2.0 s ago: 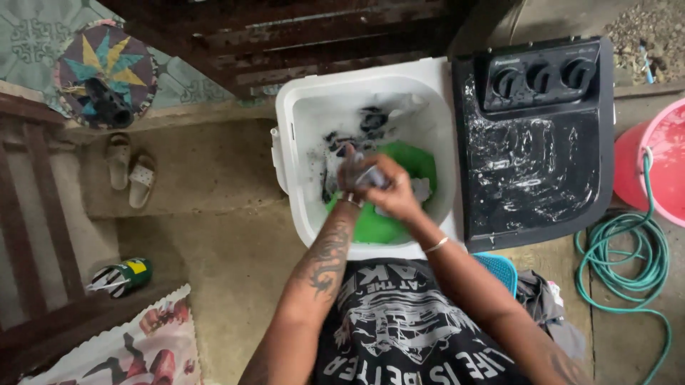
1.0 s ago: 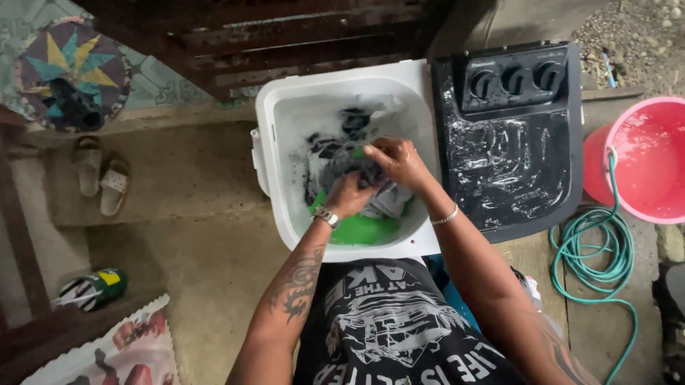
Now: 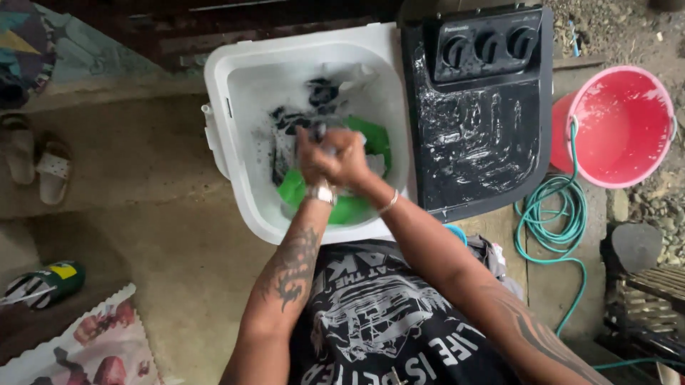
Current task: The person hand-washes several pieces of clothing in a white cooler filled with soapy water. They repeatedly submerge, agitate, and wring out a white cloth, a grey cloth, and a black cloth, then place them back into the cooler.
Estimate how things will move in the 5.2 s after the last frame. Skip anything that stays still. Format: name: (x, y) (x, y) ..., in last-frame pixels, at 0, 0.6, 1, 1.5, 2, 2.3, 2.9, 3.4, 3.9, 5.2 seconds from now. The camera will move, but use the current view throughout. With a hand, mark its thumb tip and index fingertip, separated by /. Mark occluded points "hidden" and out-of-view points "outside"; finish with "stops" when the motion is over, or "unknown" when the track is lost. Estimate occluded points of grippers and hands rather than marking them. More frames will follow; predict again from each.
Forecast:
grey cloth: (319, 144) (319, 157) (320, 157) (322, 170) (307, 159) (297, 147) (333, 155) (317, 148) (317, 151) (320, 154)
left hand: (313, 138)/(295, 135) (335, 187)/(334, 181) (283, 105)/(317, 112) (307, 145)/(307, 140) (274, 131)/(292, 130) (325, 147)/(320, 137) (310, 113)/(319, 127) (299, 132)/(299, 134) (335, 163)/(330, 159) (297, 122)/(295, 143)
right hand: (314, 150)/(326, 150) (305, 124)/(321, 134) (362, 156)/(368, 137) (337, 179)/(349, 164) (334, 169)/(342, 163) (306, 150)/(323, 159) (370, 125)/(366, 142) (338, 166)/(345, 152) (316, 156)/(321, 158) (309, 160)/(325, 165)

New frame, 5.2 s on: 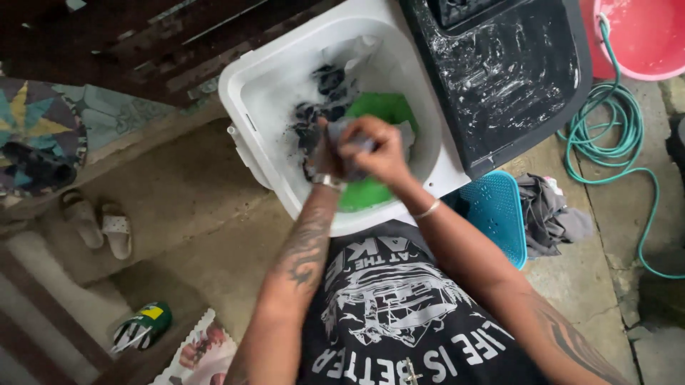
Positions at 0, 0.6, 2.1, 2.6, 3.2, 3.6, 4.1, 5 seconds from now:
grey cloth: (351, 141) (364, 150) (350, 140) (370, 136) (354, 140) (338, 146) (350, 140) (340, 125)
left hand: (320, 117)/(321, 138) (369, 127)/(360, 120) (341, 126)/(345, 133) (372, 152)/(354, 125) (320, 124)/(315, 116) (343, 110)/(344, 122) (357, 132)/(345, 125) (355, 123)/(363, 110)
right hand: (344, 150)/(361, 150) (371, 126)/(371, 123) (351, 126)/(363, 133) (380, 125)/(380, 111) (386, 156)/(381, 128) (325, 156)/(340, 154) (349, 123)/(358, 136) (372, 128)/(366, 98)

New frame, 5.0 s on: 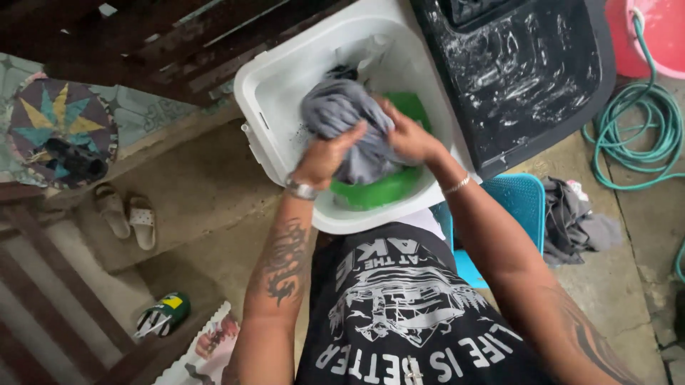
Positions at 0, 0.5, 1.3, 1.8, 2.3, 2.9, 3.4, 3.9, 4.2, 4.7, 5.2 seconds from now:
grey cloth: (349, 126) (373, 134) (365, 126) (351, 133) (351, 137) (351, 138) (343, 136) (368, 142) (349, 131) (347, 125) (344, 131)
left hand: (362, 125)/(371, 112) (346, 110)/(359, 115) (340, 91)/(353, 87) (315, 91)/(343, 135) (333, 140)/(340, 152) (341, 90)/(351, 116) (355, 112)/(362, 120) (362, 129)/(359, 122) (310, 112)/(322, 114) (350, 108)/(356, 115) (361, 121)/(367, 123)
right hand: (380, 129)/(375, 100) (336, 162)/(351, 149) (403, 106)/(394, 120) (366, 160)/(360, 139) (385, 141)/(386, 136) (346, 160)/(354, 143) (361, 133)/(360, 139) (392, 156)/(383, 116) (397, 143)/(394, 135) (360, 125)/(365, 129) (351, 128)/(355, 134)

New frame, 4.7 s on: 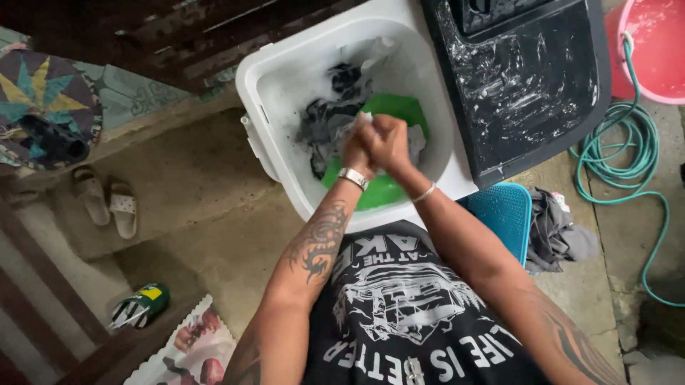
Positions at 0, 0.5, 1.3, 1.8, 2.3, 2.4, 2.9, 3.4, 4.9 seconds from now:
grey cloth: (348, 130) (344, 136) (364, 145) (370, 141) (365, 151) (366, 142) (361, 147) (370, 150) (403, 145)
left hand: (352, 113)/(356, 120) (362, 127)/(367, 129) (333, 110)/(333, 133) (352, 121)/(360, 135) (356, 129)/(370, 138) (335, 113)/(351, 122) (292, 108)/(322, 110) (346, 124)/(363, 134) (349, 160)/(335, 121)
right hand: (362, 132)/(367, 136) (352, 134)/(356, 140) (368, 157)/(372, 147) (352, 141)/(362, 148) (385, 101)/(384, 125) (406, 98)/(401, 115) (478, 108)/(430, 137) (387, 172)/(399, 128) (493, 128)/(492, 114)

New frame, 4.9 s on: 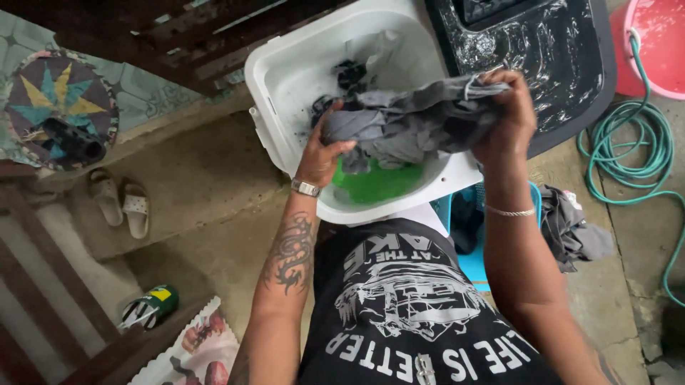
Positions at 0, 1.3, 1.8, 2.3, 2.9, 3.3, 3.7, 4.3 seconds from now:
grey cloth: (407, 123) (391, 127) (383, 136) (369, 131) (373, 146) (370, 141) (375, 142) (354, 166)
left hand: (354, 141)/(340, 104) (362, 112)/(377, 100) (338, 125)/(358, 123) (367, 124)/(365, 112) (347, 125)/(357, 116) (369, 111)/(376, 120) (384, 145)/(388, 140) (370, 159)/(370, 157)
right hand: (495, 99)/(493, 85) (369, 158)/(396, 106) (384, 156)/(396, 125) (405, 142)/(394, 131) (396, 111)/(393, 122) (352, 167)/(370, 155) (337, 182)/(349, 184) (331, 185)/(337, 191)

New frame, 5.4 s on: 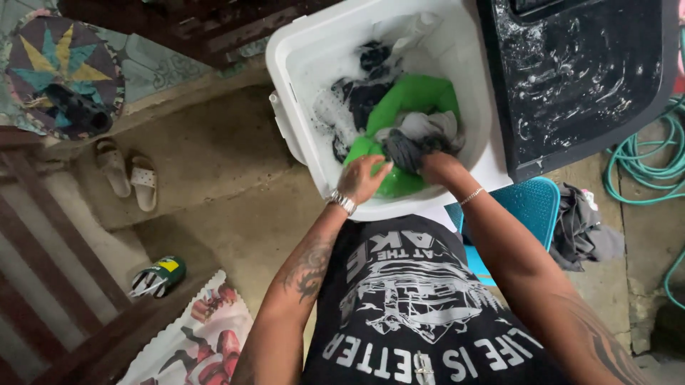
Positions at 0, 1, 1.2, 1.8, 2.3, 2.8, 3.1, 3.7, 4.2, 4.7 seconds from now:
grey cloth: (410, 149) (426, 150) stops
black cloth: (362, 104) (376, 83) (376, 101) (390, 105) (391, 110) (463, 86) (399, 112) (412, 101) (407, 84) (408, 91)
left hand: (391, 164)/(383, 158) (379, 171)/(362, 172) (376, 167)/(361, 171) (393, 141)/(380, 136) (394, 140)/(387, 126) (360, 135)/(366, 124) (350, 114)/(368, 93) (379, 89)/(389, 87) (391, 109)/(391, 100) (372, 118)/(371, 102)
right hand: (421, 170)/(423, 164) (362, 119)/(367, 119) (362, 135)/(364, 130) (403, 120)/(409, 112) (406, 110)/(423, 107) (535, 93)/(637, 33) (432, 101)/(459, 71) (396, 140)/(398, 119) (370, 125)/(373, 130) (418, 67)/(432, 97)

